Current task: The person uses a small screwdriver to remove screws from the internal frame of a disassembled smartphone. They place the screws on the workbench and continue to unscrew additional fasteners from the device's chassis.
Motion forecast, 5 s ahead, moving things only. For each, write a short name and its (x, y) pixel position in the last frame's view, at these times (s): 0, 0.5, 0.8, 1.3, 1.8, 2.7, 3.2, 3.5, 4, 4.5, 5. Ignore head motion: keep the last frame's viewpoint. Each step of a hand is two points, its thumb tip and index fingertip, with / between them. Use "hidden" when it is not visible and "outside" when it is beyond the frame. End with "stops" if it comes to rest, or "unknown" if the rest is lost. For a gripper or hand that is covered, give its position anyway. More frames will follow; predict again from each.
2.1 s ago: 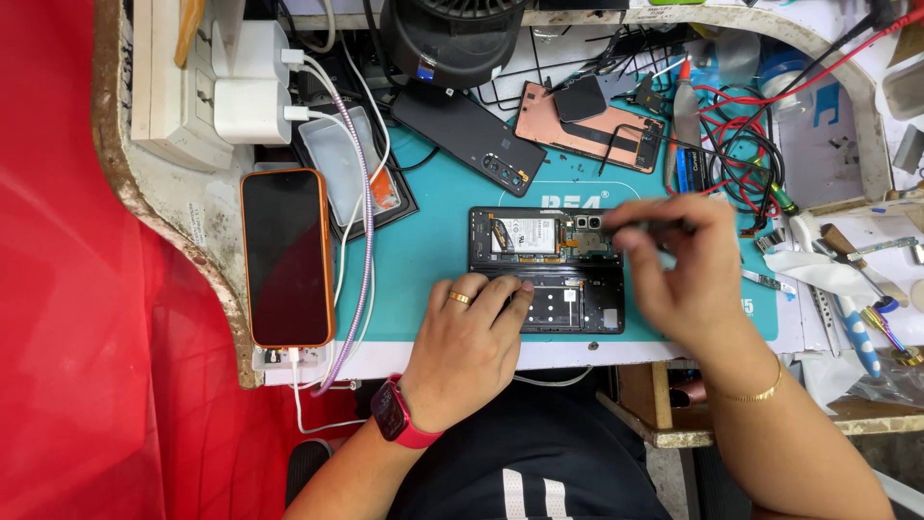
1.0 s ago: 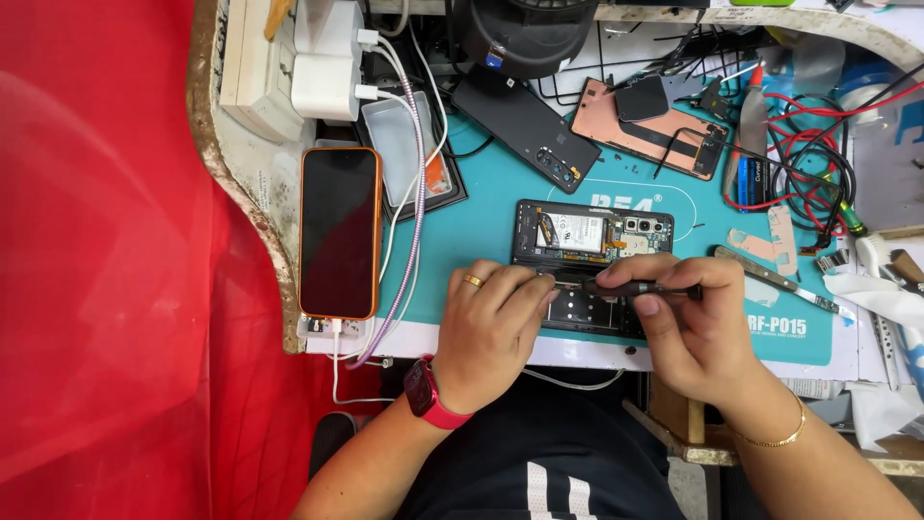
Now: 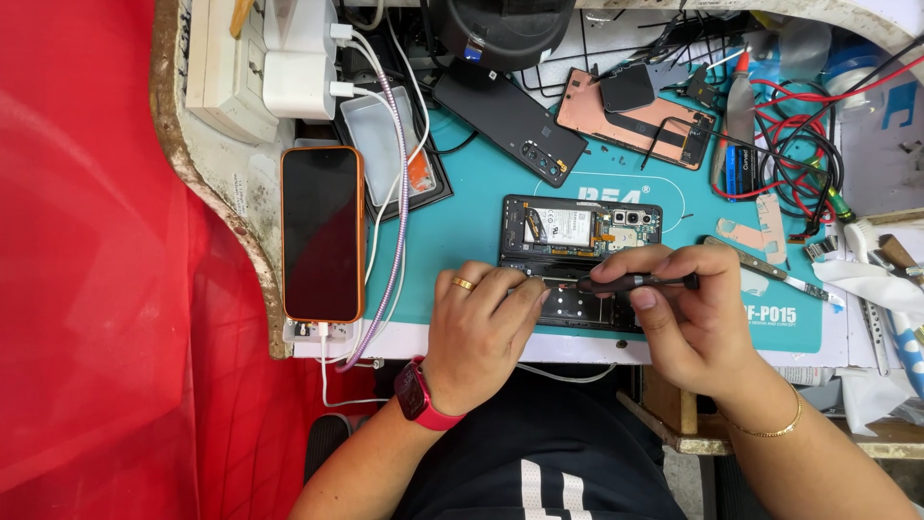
small black screwdriver: (635, 283) (633, 282) (634, 282) (650, 276) (638, 278) (613, 270) (615, 274) (599, 276) (638, 272) (612, 278) (694, 260)
left hand: (540, 290)/(537, 289) (539, 291)/(538, 286) (540, 291)/(538, 284) (530, 293)/(541, 292) (542, 291)/(545, 287) (503, 278)/(510, 277) (505, 279)/(512, 277) (524, 286)/(529, 277) (533, 290)/(530, 295) (535, 289)/(532, 294) (563, 316)/(552, 279)
right hand: (646, 293)/(668, 281) (644, 293)/(666, 280) (644, 292)/(664, 280) (655, 287)/(671, 272) (637, 280)/(647, 267) (577, 292)/(608, 259) (604, 281)/(599, 268) (596, 285)/(590, 261) (618, 289)/(662, 269) (598, 295)/(635, 274) (681, 269)/(733, 228)

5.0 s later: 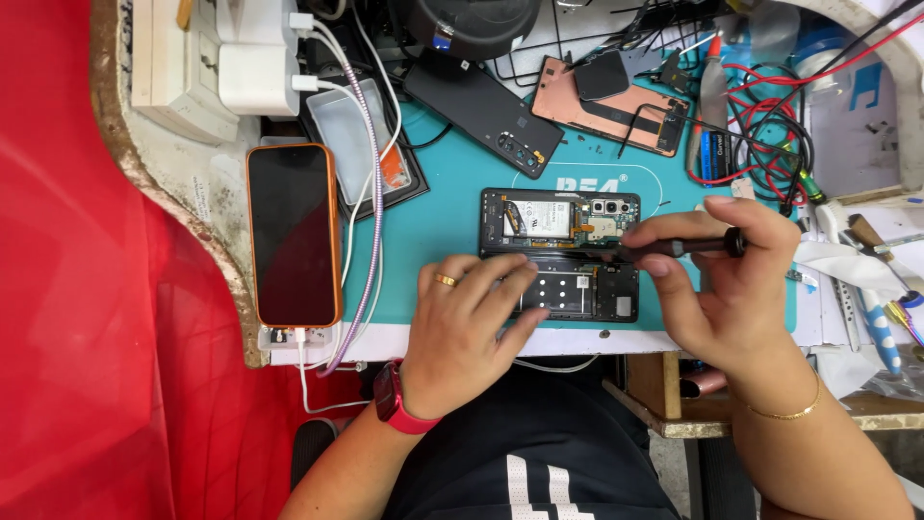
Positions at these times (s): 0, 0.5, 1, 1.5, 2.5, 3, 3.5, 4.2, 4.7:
small black screwdriver: (673, 247) (669, 276) (647, 287) (653, 287) (632, 292) (689, 161) (654, 141) (608, 290) (610, 288)
left hand: (545, 309)/(532, 272) (561, 326)/(553, 284) (560, 325)/(552, 283) (560, 325)/(548, 283) (561, 325)/(548, 284) (550, 313)/(539, 290) (524, 298)/(521, 290) stops
right hand: (660, 256)/(710, 214) (649, 292)/(677, 252) (621, 310)/(648, 269) (648, 297)/(659, 259) (633, 305)/(612, 281) (682, 169)/(717, 163) (651, 149)/(672, 133) (613, 304)/(643, 287) (613, 301)/(643, 287)

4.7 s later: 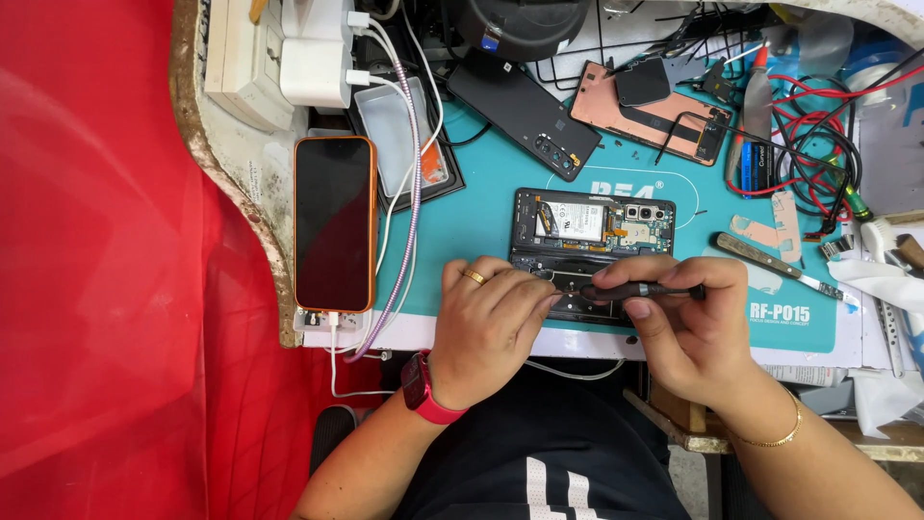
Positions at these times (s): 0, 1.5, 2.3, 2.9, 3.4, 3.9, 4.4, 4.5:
small black screwdriver: (640, 290) (725, 325) (692, 325) (696, 328) (712, 331) (800, 259) (810, 257) (812, 257)
left hand: (553, 291)/(549, 293) (549, 281)/(557, 260) (535, 275)/(549, 258) (534, 277)/(549, 258) (582, 316)/(591, 284) (647, 359)/(671, 322) (529, 312)/(530, 273) (531, 309)/(531, 274)
right hand: (642, 303)/(674, 291) (716, 340)/(763, 301) (702, 340)/(708, 320) (692, 364)/(712, 319) (694, 342)/(678, 316) (809, 282)/(808, 246) (818, 178)/(820, 158) (793, 139)/(792, 115)

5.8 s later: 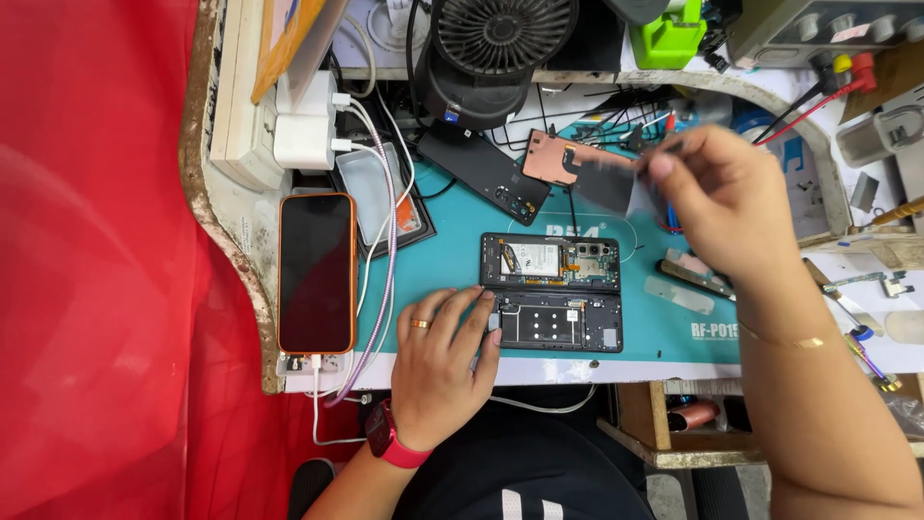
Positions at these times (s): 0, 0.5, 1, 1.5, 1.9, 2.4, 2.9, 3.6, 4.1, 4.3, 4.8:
black wireless charging coil sheet: (605, 185) (550, 289) (549, 283) (550, 263) (549, 271) (611, 296) (574, 278) (563, 279) (551, 277) (550, 277) (547, 270)
left hand: (495, 329)/(491, 297) (481, 331)/(498, 315) (520, 283)/(532, 275) (497, 256)/(513, 230) (468, 289)/(496, 276) (517, 259)/(549, 240) (556, 237)/(556, 231) (510, 235)/(529, 223) (503, 307)/(523, 280) stops
right hand: (658, 158)/(654, 166) (594, 267)/(583, 238) (574, 262)/(559, 266) (587, 277)/(586, 269) (584, 279)/(579, 276) (651, 307)/(646, 302) (617, 293)/(607, 284) (587, 276)/(574, 274) (584, 276)/(573, 275) (586, 278)/(577, 276) (586, 275)/(582, 257)

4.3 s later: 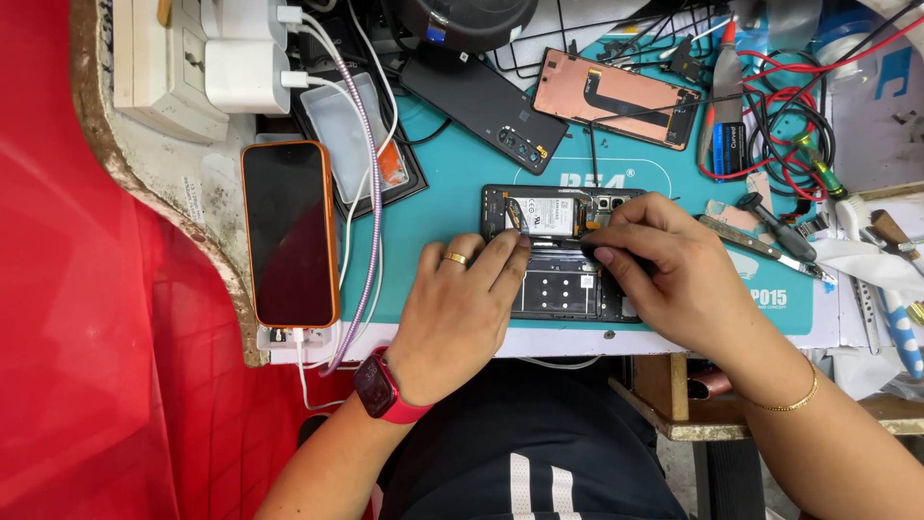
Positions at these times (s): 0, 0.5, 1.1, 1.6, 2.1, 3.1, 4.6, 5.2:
black wireless charging coil sheet: (560, 241) (557, 233) (557, 230) (555, 225) (557, 225) (554, 237) (551, 262) (559, 265)
left hand: (504, 280)/(525, 250) (497, 281)/(522, 250) (504, 279)/(523, 251) (546, 295)/(561, 251) (550, 303)/(558, 249) (525, 300)/(525, 257) (484, 284)/(525, 243) (509, 281)/(549, 236)
right hand: (603, 246)/(592, 243) (604, 239)/(600, 219) (606, 241)/(602, 209) (614, 233)/(613, 204) (638, 276)/(616, 267) (585, 242)/(574, 232) (588, 290)/(577, 264) (593, 286)/(592, 274)

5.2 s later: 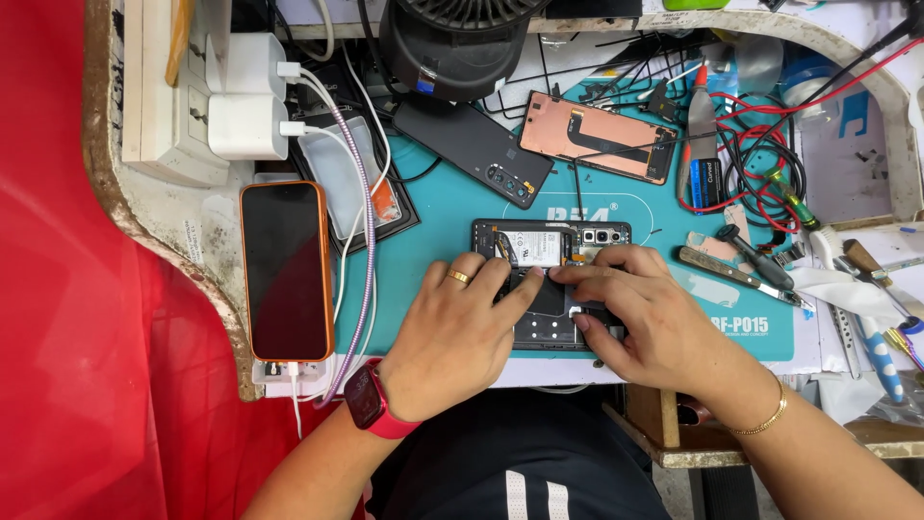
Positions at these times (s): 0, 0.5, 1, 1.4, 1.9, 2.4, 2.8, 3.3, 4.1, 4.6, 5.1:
small black screwdriver: (758, 259) (758, 259) (758, 259) (758, 259) (758, 259) (758, 259) (758, 259) (758, 259) (758, 259) (758, 259) (816, 262)
black wireless charging coil sheet: (547, 296) (554, 296) (571, 293) (571, 296) stops
left hand: (499, 312)/(537, 269) (528, 321)/(547, 267) (536, 318)/(564, 270) (555, 319)/(564, 270) (552, 317)/(568, 262) (559, 327)/(566, 263) (562, 324)/(570, 257) (563, 317)/(573, 262) (562, 319)/(578, 252) (567, 330)/(582, 251) (565, 331)/(578, 255)
right hand: (580, 316)/(579, 305) (645, 297)/(632, 292) (625, 298)/(609, 302) (625, 295)/(605, 287) (621, 291)/(599, 281) (631, 280)/(592, 262) (667, 273)/(647, 282) (638, 290)/(618, 296) (636, 289)/(615, 294) (821, 290)/(813, 271) (827, 288)/(830, 266)

